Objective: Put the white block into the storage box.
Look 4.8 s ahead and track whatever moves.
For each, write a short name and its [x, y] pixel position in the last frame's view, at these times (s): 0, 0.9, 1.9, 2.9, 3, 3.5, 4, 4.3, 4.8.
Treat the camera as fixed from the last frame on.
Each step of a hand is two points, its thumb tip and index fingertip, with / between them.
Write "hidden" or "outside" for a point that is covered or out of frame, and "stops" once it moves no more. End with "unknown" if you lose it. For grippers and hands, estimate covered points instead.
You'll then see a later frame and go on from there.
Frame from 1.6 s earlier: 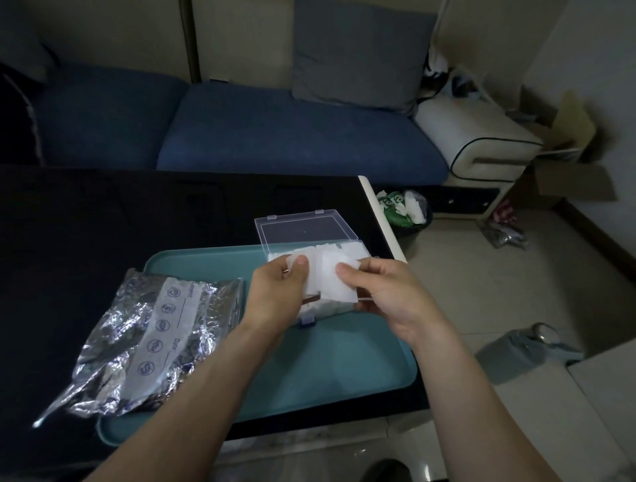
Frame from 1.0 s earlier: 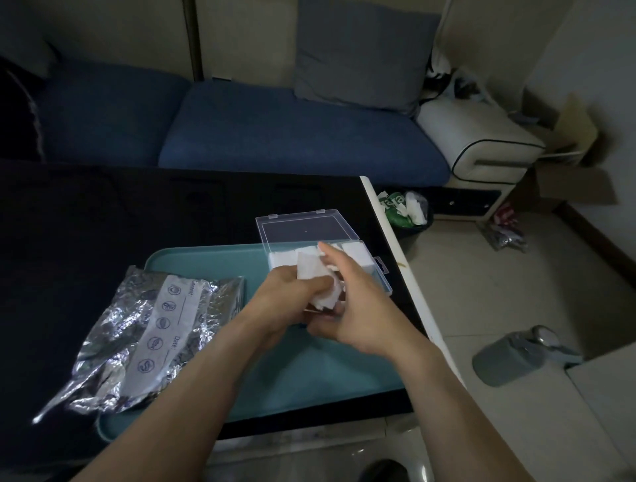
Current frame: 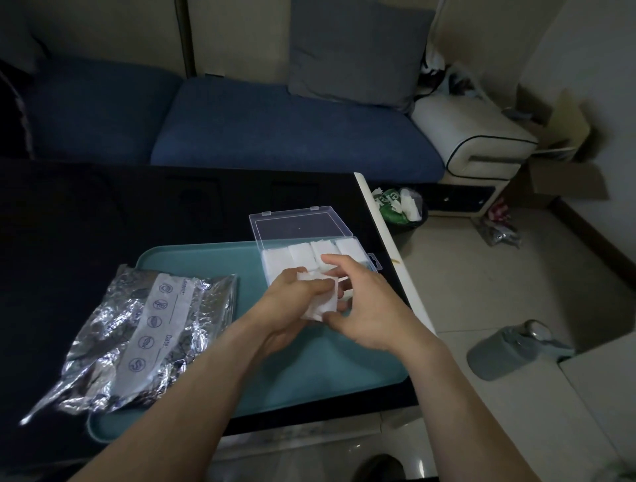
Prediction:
stack of white pads: [320, 297] [321, 312] [343, 286] [333, 282] stops
silver foil bag: [147, 338] [147, 338] [147, 338] [147, 338] [147, 338] [135, 340] [169, 331] [183, 333] [173, 335]
left hand: [332, 285]/[329, 279] [348, 303]/[355, 296] [366, 300]/[361, 331] [269, 265]/[269, 269] [255, 267]/[252, 272] [204, 317]/[190, 300] [183, 301]/[193, 312] [199, 302]/[206, 310] [204, 295]/[209, 305]
right hand: [318, 316]/[319, 253] [306, 340]/[306, 286] [343, 296]/[345, 279] [328, 280]/[328, 277] [331, 283]/[326, 282] [220, 357]/[221, 343] [211, 343]/[213, 312] [215, 366]/[231, 321] [198, 369]/[211, 332]

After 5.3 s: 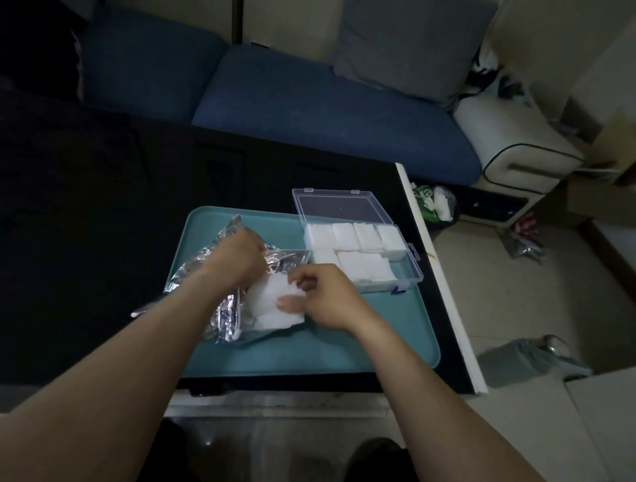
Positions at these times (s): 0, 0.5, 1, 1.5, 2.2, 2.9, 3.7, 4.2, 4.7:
stack of white pads: [275, 301] [334, 264] [367, 251] [356, 228] [362, 233] [372, 236] [371, 245] [383, 238] [376, 246]
left hand: [251, 263]/[260, 260] [338, 224]/[319, 197] [360, 245]/[362, 238] [344, 227]/[342, 223] [346, 229]/[347, 222] [366, 238]/[366, 231] [361, 267]/[371, 244] [349, 256]/[363, 246] [355, 257]/[365, 257]
right hand: [278, 303]/[284, 283] [332, 264]/[344, 251] [373, 259]/[391, 239] [398, 240]/[400, 234] [392, 238]/[402, 229] [397, 239]/[402, 236] [374, 248]/[387, 236] [421, 248]/[417, 242] [387, 250]/[395, 241]

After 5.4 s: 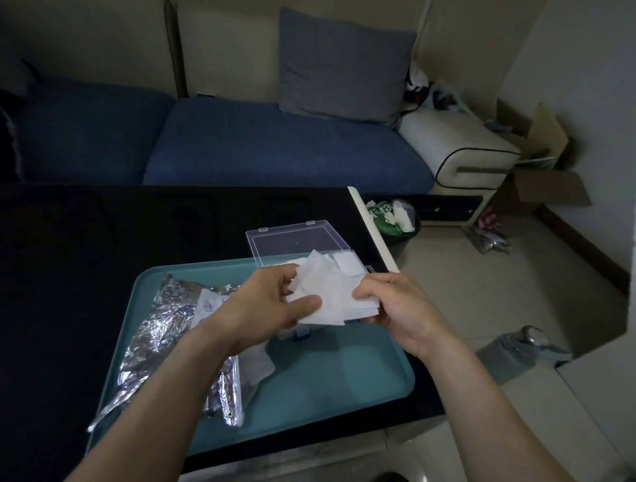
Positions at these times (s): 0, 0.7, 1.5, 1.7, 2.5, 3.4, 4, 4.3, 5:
stack of white pads: [329, 291] [326, 278] [315, 261] [321, 262] [337, 277] [342, 257] [331, 258] [322, 267] [311, 267]
left hand: [318, 300]/[321, 292] [320, 293]/[322, 288] [296, 261]/[306, 264] [286, 262]/[291, 275] [306, 302]/[318, 301] [311, 274]/[327, 283] [298, 266]/[323, 279] [308, 270]/[323, 272] [314, 253]/[331, 264]
right hand: [349, 296]/[349, 297] [338, 269]/[351, 264] [327, 267]/[328, 267] [351, 256]/[358, 254] [355, 265]/[356, 259] [350, 254]/[346, 254] [352, 249]/[353, 273] [330, 264]/[339, 274] [323, 263]/[321, 290]

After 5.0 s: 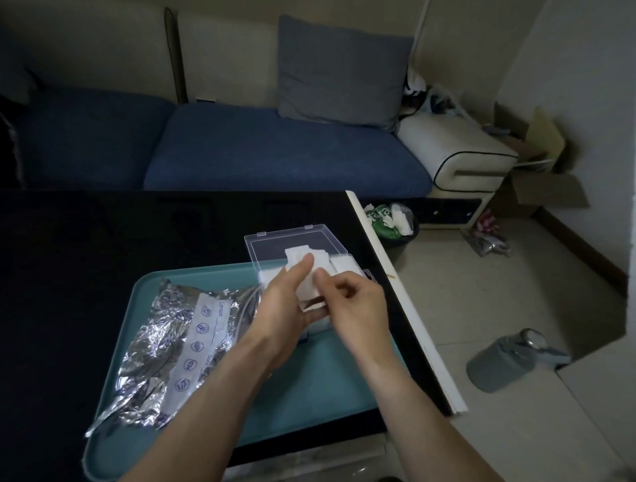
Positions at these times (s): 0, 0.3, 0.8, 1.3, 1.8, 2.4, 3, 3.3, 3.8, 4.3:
stack of white pads: [308, 271] [309, 280] [310, 313] [302, 309] [306, 314] [302, 315] [312, 320] [302, 320] [314, 291] [368, 287]
left hand: [310, 257]/[328, 269] [301, 275]/[312, 278] [342, 297]/[348, 298] [315, 249]/[341, 295] [333, 273]/[337, 286] [343, 296]/[340, 300] [358, 306]/[354, 308] [336, 266]/[345, 302] [289, 254]/[315, 273] [326, 263]/[335, 258]
right hand: [320, 267]/[318, 295] [304, 319]/[332, 246] [298, 346]/[301, 269] [288, 357]/[299, 269] [289, 344]/[296, 255] [285, 355]/[289, 280] [290, 359]/[295, 290] [306, 347]/[297, 293] [313, 312]/[316, 303] [371, 295]/[368, 293]

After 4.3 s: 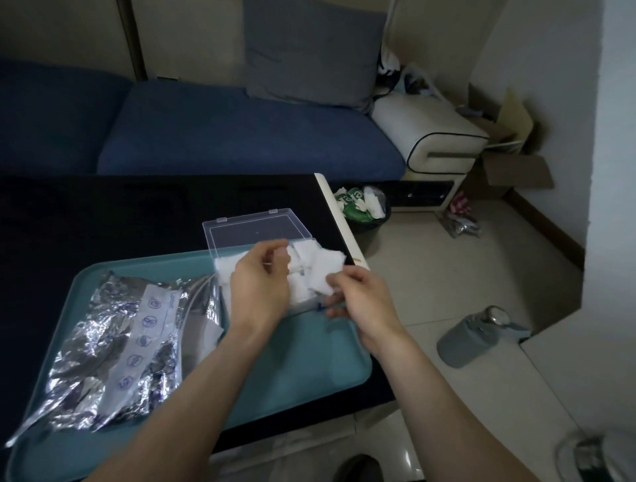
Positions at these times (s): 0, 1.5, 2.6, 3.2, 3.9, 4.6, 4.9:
stack of white pads: [325, 271] [306, 258] [309, 276] [304, 280] [292, 288] stops
silver foil bag: [125, 348] [125, 348] [125, 348] [125, 348] [129, 350] [133, 357] [132, 359]
left hand: [279, 248]/[289, 242] [297, 259]/[289, 262] [275, 310]/[282, 291] [287, 314]/[285, 296] [215, 310]/[176, 287] [145, 313]/[159, 307] [152, 313]/[165, 299]
right hand: [328, 279]/[325, 278] [302, 271]/[302, 268] [304, 275]/[311, 280] [302, 291]/[286, 281] [229, 341]/[213, 354] [167, 389]/[172, 313] [158, 367]/[161, 352]

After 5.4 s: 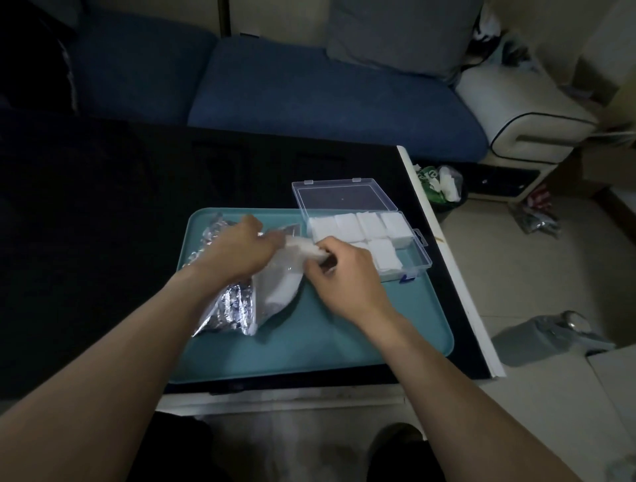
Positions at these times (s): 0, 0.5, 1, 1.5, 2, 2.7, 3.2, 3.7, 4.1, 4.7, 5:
stack of white pads: [307, 249] [338, 235] [350, 240] [352, 242] [357, 273] [370, 271] [350, 255] [358, 239] [359, 255] [358, 271] [360, 265]
silver foil bag: [237, 281] [239, 267] stops
left hand: [281, 229]/[261, 228] [338, 211]/[351, 225] [340, 221]/[358, 234] [341, 249]/[349, 237] [359, 256]/[366, 255] [357, 268]/[363, 260] [358, 241]/[357, 231] [346, 231]/[352, 235] [359, 223]/[374, 241] [390, 260]/[392, 252] [388, 259]/[386, 253]
right hand: [309, 258]/[315, 264] [344, 242]/[345, 244] [366, 233]/[377, 222] [390, 230]/[393, 221] [355, 259]/[359, 247] [408, 255]/[405, 250] [353, 262]/[367, 250] [387, 238]/[389, 226] [363, 241]/[378, 234] [333, 304]/[338, 222] [340, 303]/[350, 229]

